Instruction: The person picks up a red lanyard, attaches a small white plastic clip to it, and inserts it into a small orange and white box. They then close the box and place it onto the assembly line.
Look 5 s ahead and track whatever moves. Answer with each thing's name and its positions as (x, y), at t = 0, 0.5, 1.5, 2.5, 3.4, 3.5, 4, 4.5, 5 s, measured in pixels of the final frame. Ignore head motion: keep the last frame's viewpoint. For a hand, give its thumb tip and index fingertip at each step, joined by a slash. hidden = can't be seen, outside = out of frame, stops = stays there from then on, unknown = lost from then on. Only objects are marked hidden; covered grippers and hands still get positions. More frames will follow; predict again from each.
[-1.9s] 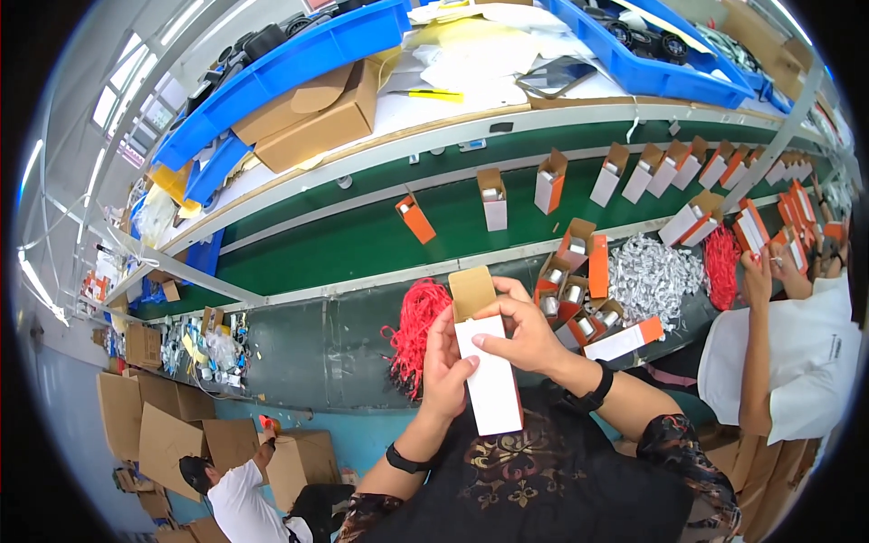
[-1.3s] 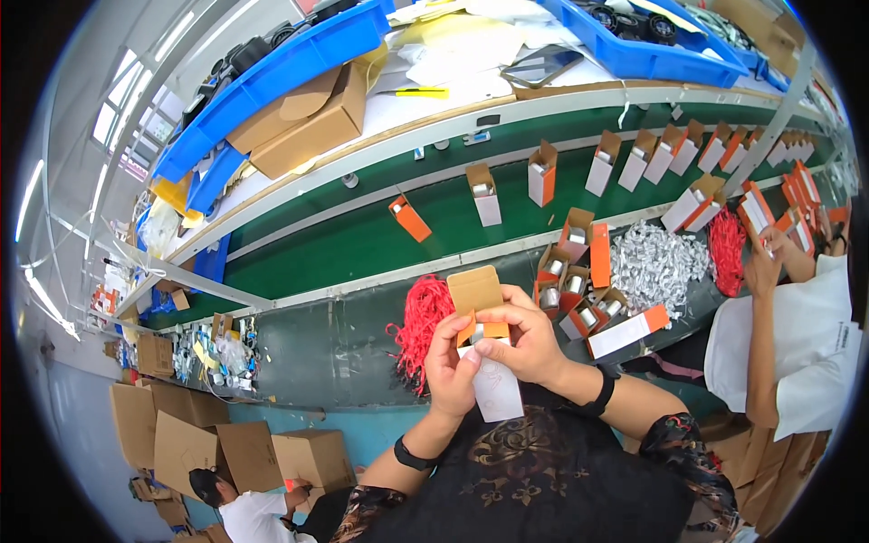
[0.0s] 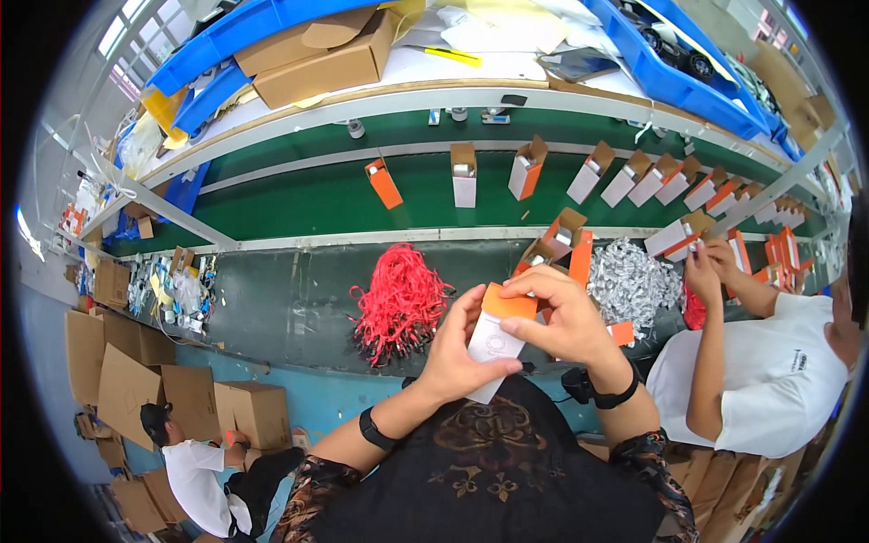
orange and white box: (497, 339) (494, 337) (467, 331) (280, 303) stops
red lanyard: hidden hidden hidden hidden hidden (361, 262) (388, 268) (467, 332) (564, 350)
left hand: (515, 360)/(480, 285) (518, 359)/(476, 288) (473, 377)/(471, 322) (298, 296)/(277, 289) (371, 275)/(367, 279) (356, 262)/(360, 267) (337, 239)/(354, 235) (439, 310)/(437, 321) (540, 355)/(548, 369)
right hand: (510, 328)/(506, 287) (509, 317)/(502, 294) (468, 302)/(460, 282) (535, 378)/(542, 368) (573, 401)/(576, 394) (566, 397)/(568, 389) (432, 372)/(429, 302) (505, 338)/(507, 357) (603, 311)/(588, 345)

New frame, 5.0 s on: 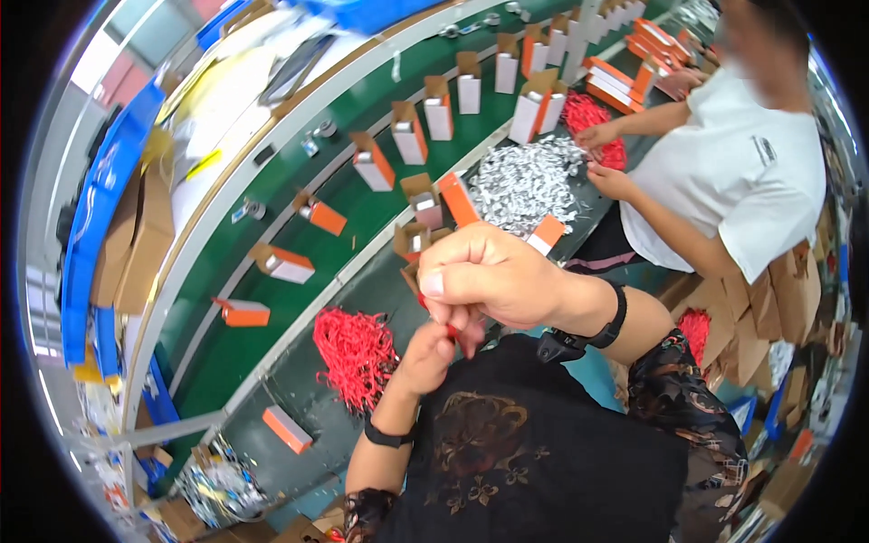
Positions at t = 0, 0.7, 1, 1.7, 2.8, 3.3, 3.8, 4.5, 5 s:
red lanyard: (449, 330) (429, 339) (404, 360) (405, 331) (391, 337) (402, 334) (407, 356) (375, 346) (377, 355)
small white plastic clip: hidden hidden hidden (417, 299) (381, 323) (388, 322) (377, 335) (363, 352) (367, 357)
left hand: (444, 342)/(475, 338) (358, 334)/(381, 350) (375, 358)/(402, 361) (401, 331)/(378, 300) (399, 349)/(405, 355) (415, 344)/(416, 341) (398, 355)/(399, 348) (376, 355)/(373, 361) (411, 380)/(382, 372)
right hand: (425, 289)/(441, 326) (494, 310)/(486, 308) (498, 221)/(510, 215) (431, 295)/(414, 290) (394, 330)/(393, 326) (398, 325)/(401, 317) (419, 368)/(414, 360) (379, 351)/(363, 337) (375, 360)/(374, 355)

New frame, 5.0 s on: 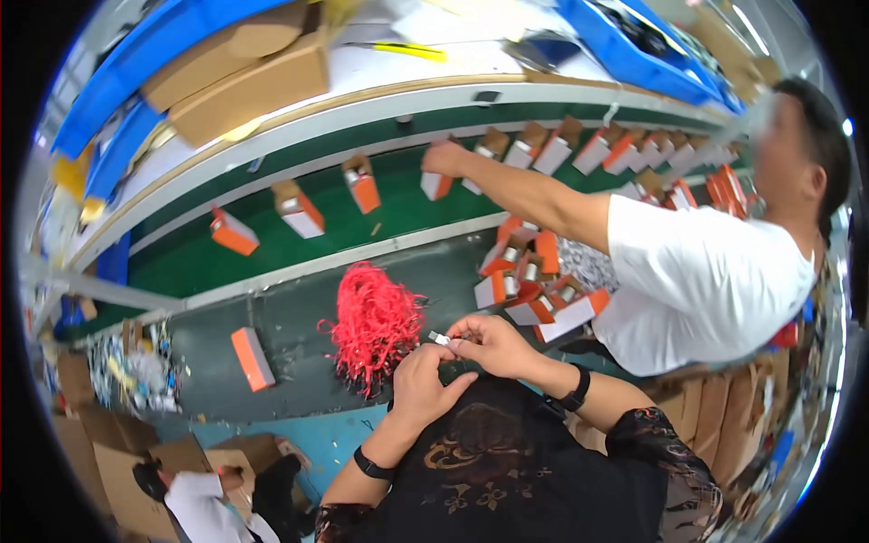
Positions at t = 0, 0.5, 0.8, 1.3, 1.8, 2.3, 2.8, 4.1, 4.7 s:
orange and white box: (494, 289) (494, 289) (494, 298) (468, 313) (490, 361) (507, 372) (479, 369) (504, 384) (499, 382)
red lanyard: (452, 341) (552, 367) (557, 362) hidden hidden hidden hidden hidden hidden
small white plastic clip: (440, 338) (542, 357) (550, 351) hidden hidden hidden hidden hidden hidden
left hand: (473, 378)/(449, 359) (485, 326)/(472, 287) (487, 317)/(472, 279) (470, 335)/(450, 312) (477, 367)/(459, 326) (463, 358)/(465, 307) (427, 297)/(451, 296) (497, 357)/(477, 313) (487, 356)/(478, 315)
right hand: (450, 345)/(446, 339) (545, 372)/(546, 365) (556, 367)/(558, 360) (485, 356)/(482, 341) (492, 375)/(484, 357) (511, 365)/(520, 315) (484, 348)/(466, 325) (504, 344)/(497, 323) (509, 360)/(498, 332)

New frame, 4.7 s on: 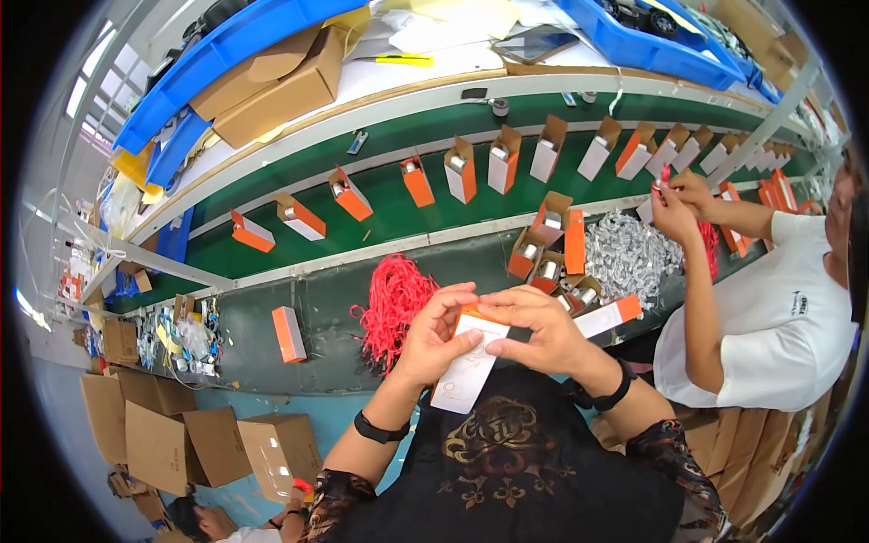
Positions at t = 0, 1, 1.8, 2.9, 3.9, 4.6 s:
orange and white box: (468, 360) (297, 334) stops
red lanyard: hidden hidden hidden (364, 297) (504, 353) (521, 332)
left hand: (478, 340)/(472, 299) (306, 350)/(283, 338) (402, 288)/(396, 280) (336, 292)/(337, 276) (455, 369)/(460, 333) (517, 333)/(517, 348)
right hand: (495, 344)/(483, 315) (523, 366)/(525, 347) (558, 391)/(561, 378) (496, 349)/(492, 320) (541, 359)/(553, 366) (558, 306)/(561, 308)

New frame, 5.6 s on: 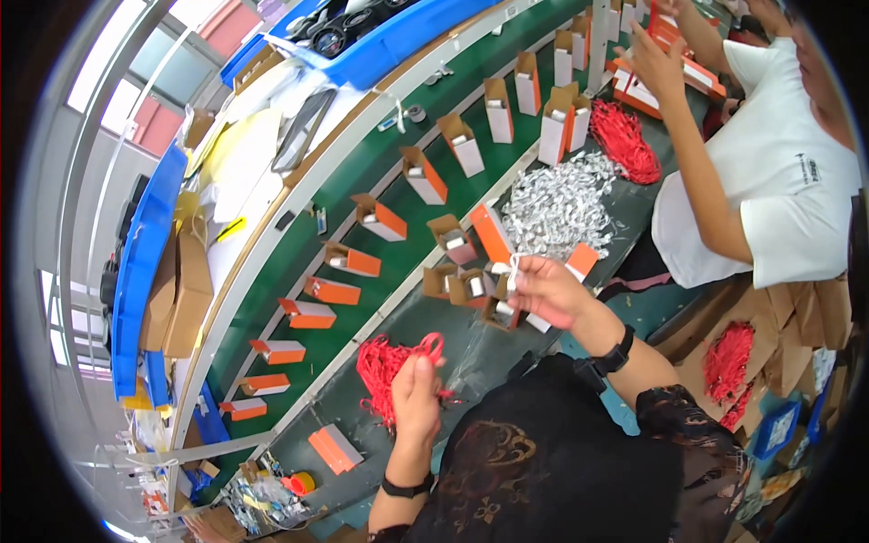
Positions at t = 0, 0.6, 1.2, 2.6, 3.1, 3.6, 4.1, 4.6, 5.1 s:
orange and white box: (353, 261) (353, 261) (353, 261) (353, 261) (330, 282) (333, 398) (353, 433) (396, 423) (366, 460)
red lanyard: (430, 349) (452, 364) (438, 400) (459, 350) (484, 364) hidden hidden hidden hidden
small white plastic clip: (509, 270) (439, 357) (418, 386) (447, 341) (472, 363) hidden hidden hidden hidden
left hand: (420, 357)/(440, 361) (449, 374)/(463, 370) (432, 408)/(441, 402) (388, 301)/(353, 291) (355, 284)/(330, 285) (382, 375)/(345, 392) (403, 401)/(363, 410) (448, 413)/(393, 409) (356, 455)/(362, 423)
right hand: (517, 279)/(509, 268) (451, 363)/(439, 347) (433, 384)/(437, 381) (459, 333)/(456, 335) (481, 365)/(480, 360) (366, 392)/(345, 385) (396, 431)/(356, 417) (422, 407)/(427, 394) (415, 430)/(395, 424)

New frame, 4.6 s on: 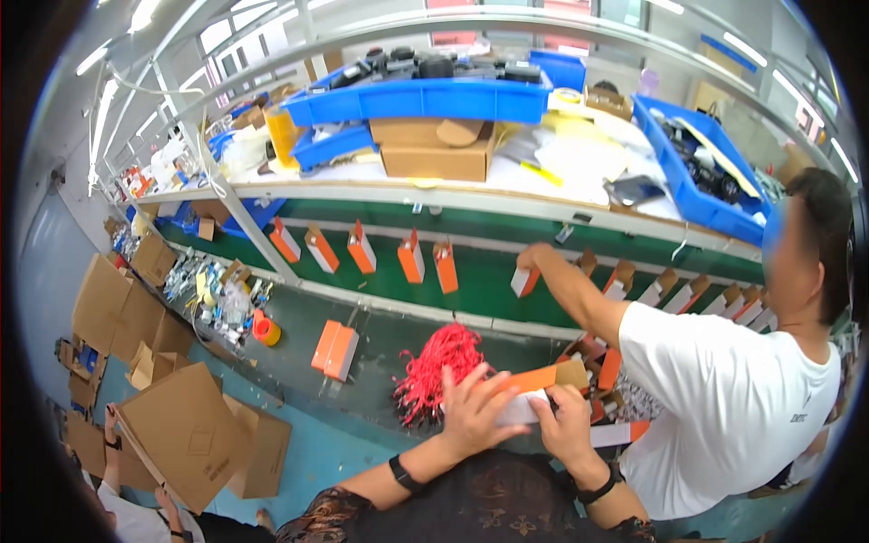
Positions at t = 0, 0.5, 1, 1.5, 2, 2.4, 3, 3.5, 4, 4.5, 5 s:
orange and white box: (530, 394) (476, 392) (485, 392) (500, 397) (516, 390) (559, 371) (546, 371) (530, 366) (502, 349) (503, 348) (499, 396)
left hand: (526, 424)/(511, 385) (415, 383)/(450, 369) (436, 363)/(465, 372) (444, 361)/(480, 356) (457, 358)/(487, 356) (509, 371)/(526, 336) (490, 380)/(500, 341) (462, 357)/(483, 352) (461, 363)/(479, 351) (459, 366)/(489, 353) (493, 391)/(488, 346)
right hand: (532, 402)/(540, 398) (527, 411)/(523, 394) (530, 411)/(531, 395) (542, 415)/(536, 396) (562, 403)/(569, 385) (598, 361)/(597, 343) (586, 370)/(591, 344) (561, 365)/(562, 354) (710, 204)/(735, 182) (526, 366)/(571, 316) (504, 391)/(522, 364)

